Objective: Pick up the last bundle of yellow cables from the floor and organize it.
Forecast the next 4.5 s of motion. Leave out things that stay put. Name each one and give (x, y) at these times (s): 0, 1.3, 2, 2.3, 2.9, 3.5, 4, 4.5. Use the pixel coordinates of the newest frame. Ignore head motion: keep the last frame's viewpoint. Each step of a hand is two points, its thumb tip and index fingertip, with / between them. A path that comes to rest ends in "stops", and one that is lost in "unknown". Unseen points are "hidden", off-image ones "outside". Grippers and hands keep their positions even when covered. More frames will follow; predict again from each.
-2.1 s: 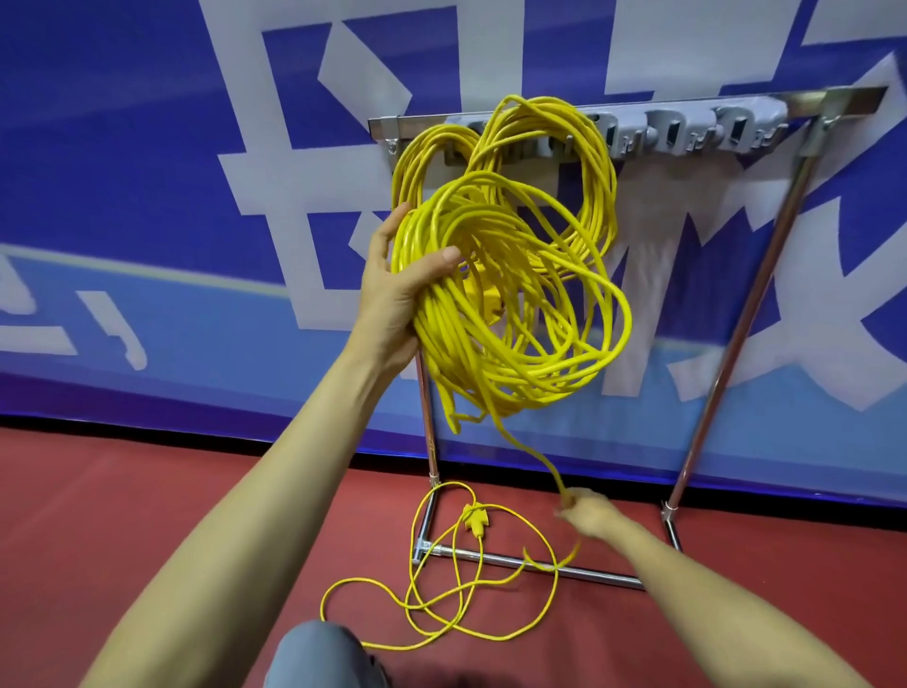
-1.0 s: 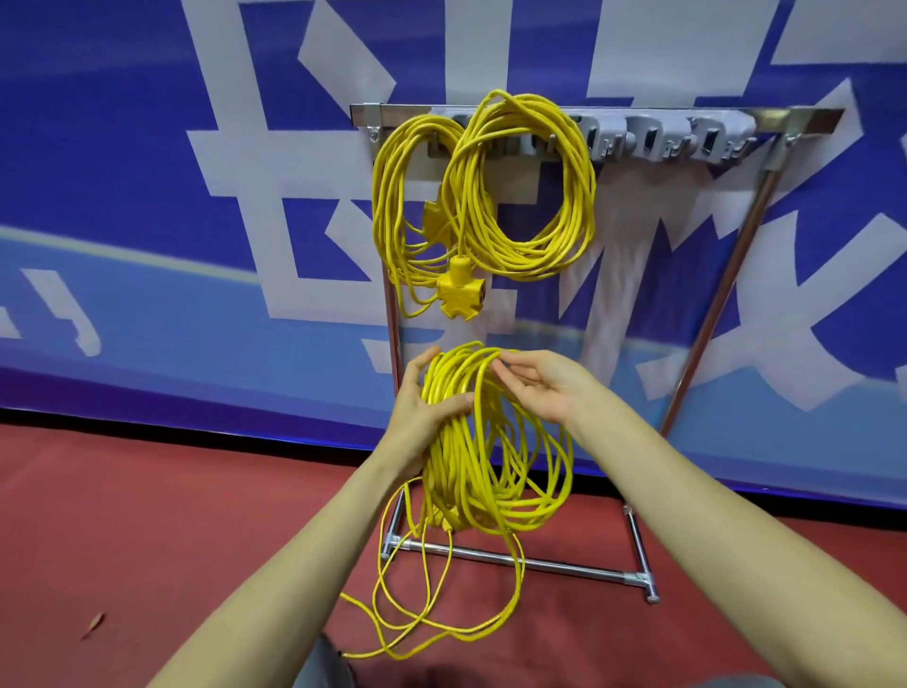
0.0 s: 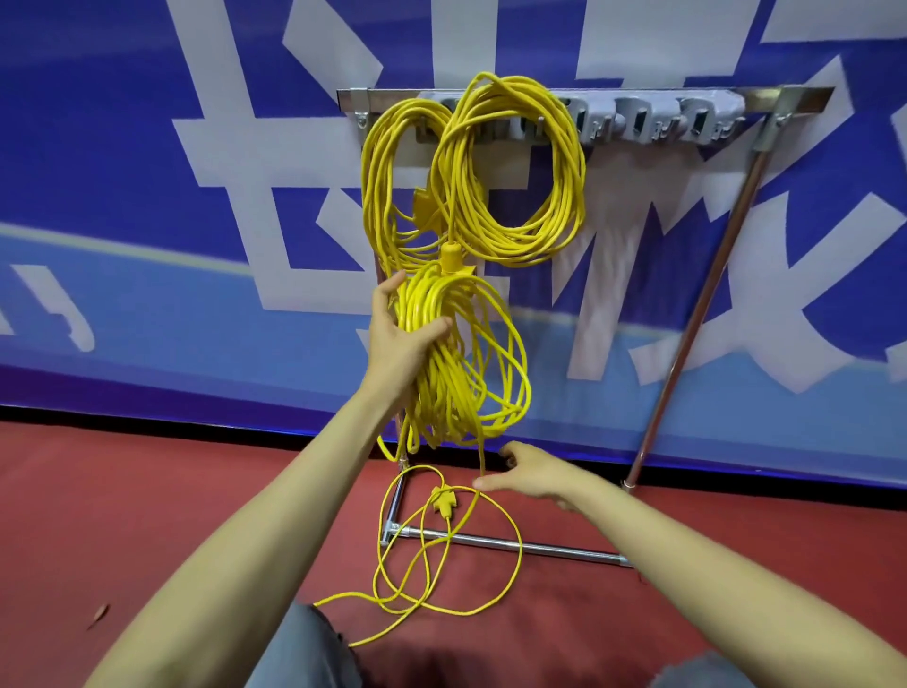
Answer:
coiled yellow extension cable: (456, 362) (429, 379) (464, 411) (475, 431) (464, 411) (463, 348) (474, 333) (465, 318)
left hand: (456, 319)/(413, 275) (432, 356)/(411, 300) (459, 383)/(436, 328) (448, 388)/(442, 339) (459, 364)/(428, 321) (463, 305)/(417, 268) (473, 301)/(438, 246) (420, 289)/(407, 231)
right hand: (474, 484)/(494, 456) (547, 373)/(547, 372) (506, 312)/(517, 314) (488, 335)/(498, 319) (537, 358)/(539, 353) (463, 429)/(484, 436) (481, 450)/(483, 451) (576, 432)/(579, 431)

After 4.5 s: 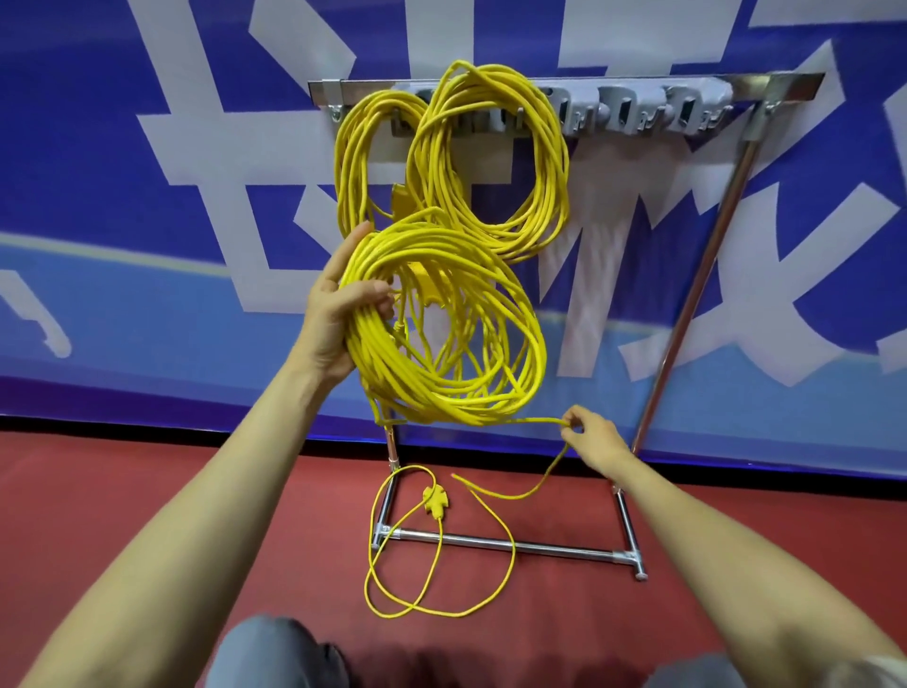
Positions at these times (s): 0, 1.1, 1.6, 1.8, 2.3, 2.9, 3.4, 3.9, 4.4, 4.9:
coiled yellow extension cable: (445, 321) (440, 379) (465, 416) (468, 423) (473, 461) (450, 450) (467, 473) (487, 474) (473, 419) (448, 363)
left hand: (392, 293)/(379, 231) (431, 351)/(406, 291) (455, 374)/(432, 318) (457, 393)/(438, 333) (475, 412)/(456, 361) (465, 431)/(445, 371) (456, 437)/(456, 354) (478, 457)/(464, 338) (461, 388)/(429, 313) (439, 331)/(380, 275)
right hand: (564, 434)/(566, 433) (505, 366)/(493, 337) (462, 351)/(456, 346) (471, 345)/(465, 343) (455, 368)/(459, 370) (472, 381)/(501, 375) (470, 446)/(463, 326) (483, 415)/(446, 332) (495, 400)/(503, 331) (472, 451)/(505, 445)

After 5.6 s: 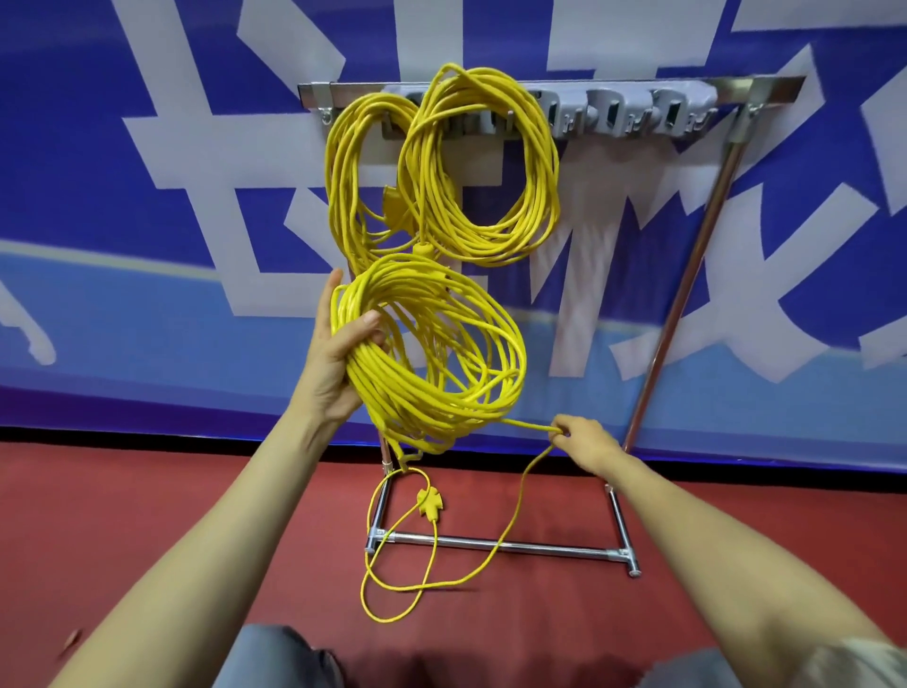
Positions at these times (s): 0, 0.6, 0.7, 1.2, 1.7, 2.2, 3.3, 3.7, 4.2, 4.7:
coiled yellow extension cable: (431, 349) (439, 393) (434, 397) (428, 415) (463, 459) (442, 447) (427, 430) (433, 366) (436, 334) (409, 390)
left hand: (379, 320)/(352, 272) (418, 380)/(390, 314) (414, 382)/(390, 320) (445, 408)/(409, 350) (436, 414)/(423, 381) (420, 410)/(401, 375) (428, 385)/(395, 354) (416, 326)/(373, 299) (381, 300)/(349, 271) (418, 377)/(393, 330)
right hand: (553, 439)/(559, 446) (578, 396)/(582, 416) (582, 394)/(588, 413) (490, 361)/(487, 352) (506, 355)/(511, 364) (485, 369)/(470, 379) (434, 429)/(445, 455) (410, 480)/(431, 455) (522, 467)/(523, 469) (555, 423)/(565, 423)

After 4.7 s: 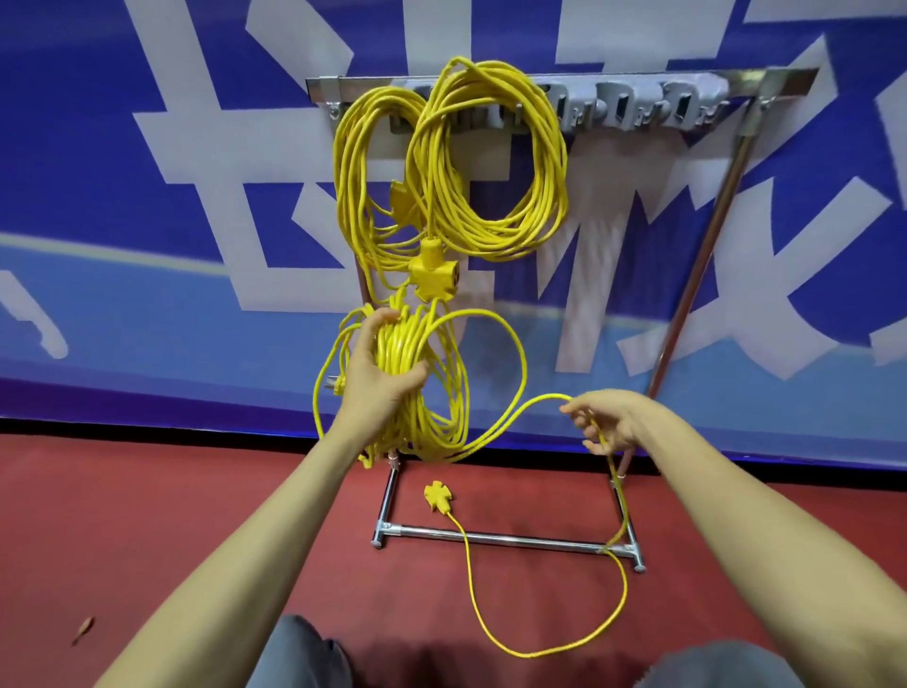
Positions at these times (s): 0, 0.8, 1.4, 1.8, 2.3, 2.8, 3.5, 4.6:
coiled yellow extension cable: (417, 383) (436, 428) (477, 447) (448, 435) (447, 417) (466, 414) (437, 386) (433, 418)
left hand: (427, 370)/(402, 324) (440, 417)/(418, 369) (493, 434)/(457, 368) (442, 404)/(414, 363) (443, 384)/(408, 343) (441, 370)/(411, 333) (433, 333)/(386, 313) (443, 412)/(421, 365)
right hand: (563, 417)/(573, 417) (523, 334)/(514, 327) (528, 342)/(516, 337) (498, 371)/(488, 383) (499, 391)/(515, 369) (519, 411)/(509, 428) (438, 473)/(455, 484) (521, 383)/(512, 379)

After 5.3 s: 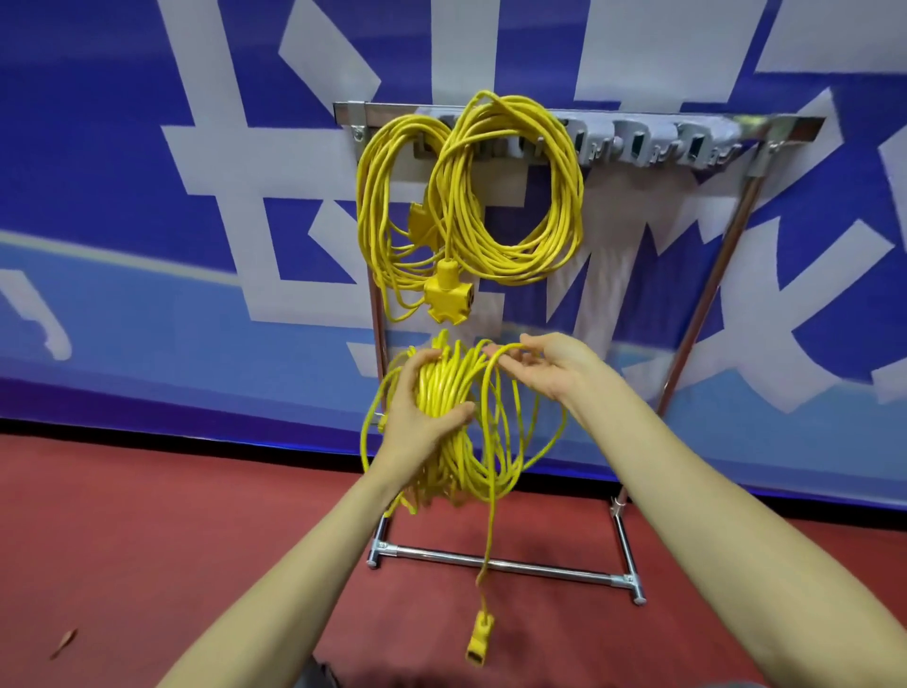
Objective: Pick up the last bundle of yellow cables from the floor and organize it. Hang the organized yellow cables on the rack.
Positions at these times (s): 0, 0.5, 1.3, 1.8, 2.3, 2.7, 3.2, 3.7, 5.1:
coiled yellow extension cable: (456, 423) (496, 460) (476, 480) (486, 513) (479, 497) (510, 457) (510, 448) (499, 427) (585, 384)
left hand: (476, 408)/(444, 359) (491, 432)/(463, 386) (474, 449)/(469, 358) (486, 470)/(506, 370) (485, 454)/(483, 373) (477, 454)/(464, 335) (488, 445)/(453, 347) (484, 393)/(484, 300) (536, 391)/(490, 242)
right hand: (514, 345)/(503, 339) (518, 343)/(507, 347) (486, 453)/(492, 328) (520, 482)/(489, 416) (482, 449)/(481, 398) (536, 390)/(533, 306) (546, 369)/(562, 301) (564, 420)/(596, 291) (614, 338)/(624, 252)

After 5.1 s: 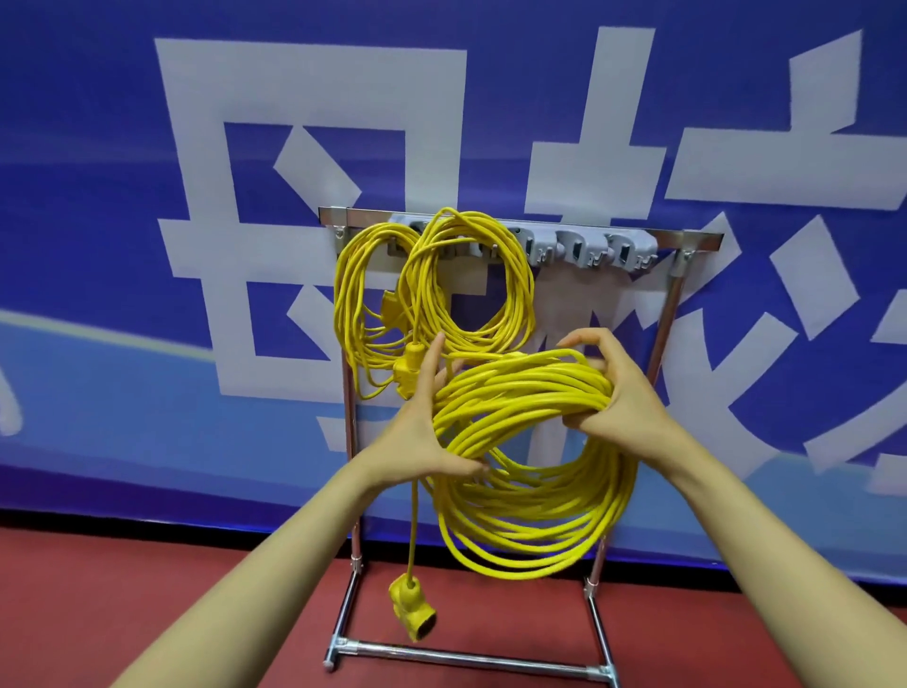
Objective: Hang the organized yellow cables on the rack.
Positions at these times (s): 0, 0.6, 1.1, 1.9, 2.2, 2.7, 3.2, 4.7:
coiled yellow extension cable: (531, 462) (536, 457) (562, 452) (596, 378) (613, 345) (629, 309) (615, 296) (618, 304)
left hand: (490, 469)/(448, 335) (509, 417)/(502, 370) (560, 423)/(545, 308) (584, 327)/(570, 257) (596, 300)/(589, 246) (610, 259)/(592, 219) (591, 262)/(604, 208) (600, 258)/(591, 232)
right hand: (554, 420)/(557, 348) (585, 401)/(594, 337) (583, 392)/(587, 317) (610, 313)/(627, 239) (640, 313)/(634, 249) (659, 268)/(678, 232) (646, 263)/(664, 225) (655, 246)/(672, 222)

